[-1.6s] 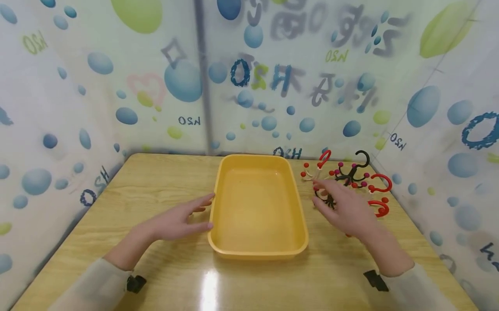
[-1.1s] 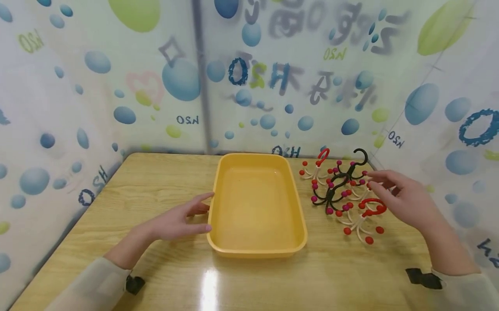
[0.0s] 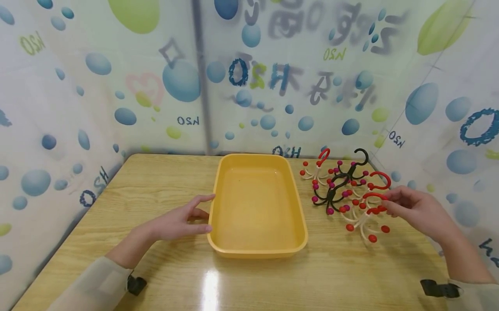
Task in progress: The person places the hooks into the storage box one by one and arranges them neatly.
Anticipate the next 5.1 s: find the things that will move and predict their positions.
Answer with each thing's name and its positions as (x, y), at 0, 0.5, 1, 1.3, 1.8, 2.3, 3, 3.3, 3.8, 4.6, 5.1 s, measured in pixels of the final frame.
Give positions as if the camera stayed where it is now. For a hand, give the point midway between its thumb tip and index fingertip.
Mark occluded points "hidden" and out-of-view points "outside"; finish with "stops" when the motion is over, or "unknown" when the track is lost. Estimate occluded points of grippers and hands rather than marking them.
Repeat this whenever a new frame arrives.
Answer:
cream multi-prong hanger with red hook: (365, 217) (353, 207) (306, 186) (280, 183) (251, 180) (241, 176) stops
right hand: (379, 201) (368, 189) (318, 168) (288, 161) (256, 162) (244, 158) (242, 157) (242, 157) (257, 157) (322, 173) (346, 174)

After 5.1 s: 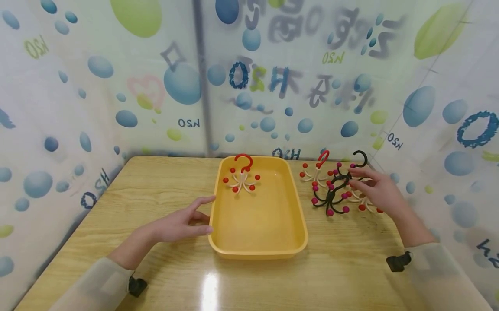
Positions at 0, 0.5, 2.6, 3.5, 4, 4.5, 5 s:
black multi-prong hanger with pink tips: (331, 196) (330, 195) (310, 180) (273, 171) (269, 173) stops
right hand: (345, 175) (340, 178) (315, 158) (277, 151) (274, 155) stops

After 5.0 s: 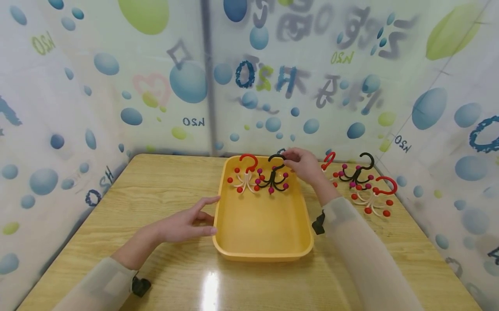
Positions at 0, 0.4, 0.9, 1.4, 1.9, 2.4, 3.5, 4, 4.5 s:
cream multi-prong hanger with red hook: (373, 198) (373, 198) (373, 198) (373, 198) (373, 198) (374, 199) (383, 206) (365, 204) (319, 193)
right hand: (280, 159) (291, 162) (316, 176) (367, 172) (389, 178) (387, 183) (393, 186) (372, 183) (328, 172)

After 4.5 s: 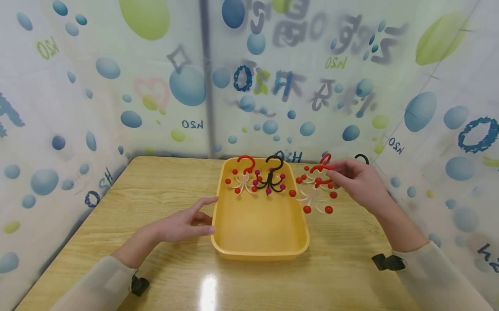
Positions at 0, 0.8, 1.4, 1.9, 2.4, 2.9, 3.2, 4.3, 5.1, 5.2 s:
cream multi-prong hanger with red hook: (314, 192) (253, 193) (246, 198) stops
right hand: (323, 172) (258, 176) (249, 180) (248, 179) (252, 178) (281, 183) (299, 188) (367, 165) (361, 161) (361, 163)

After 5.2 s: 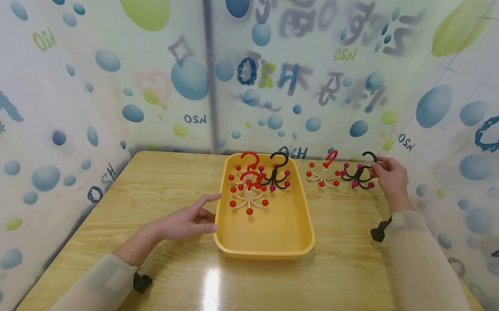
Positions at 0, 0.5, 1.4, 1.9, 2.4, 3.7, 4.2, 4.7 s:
black multi-prong hanger with pink tips: (359, 172) (365, 178) (352, 200) (341, 200) (319, 196) (281, 193) (278, 196) (277, 195)
right hand: (369, 160) (374, 167) (367, 185) (354, 181) (331, 177) (290, 176) (286, 182) (286, 182)

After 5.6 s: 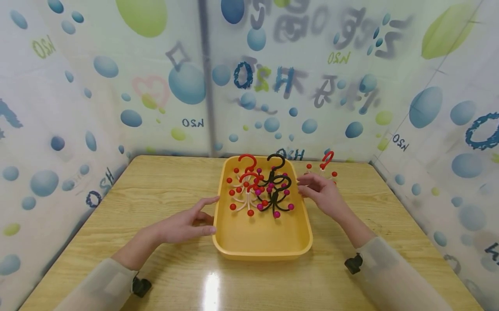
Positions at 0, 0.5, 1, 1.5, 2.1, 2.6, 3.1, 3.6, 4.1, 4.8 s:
cream multi-prong hanger with red hook: (321, 172) (321, 172) (321, 172) (320, 172) (321, 172) (328, 180) (333, 194) (321, 205) (286, 214) (264, 220)
right hand: (295, 184) (319, 185) (332, 159) (327, 153) (329, 158) (337, 164) (343, 177) (334, 185) (300, 194) (277, 201)

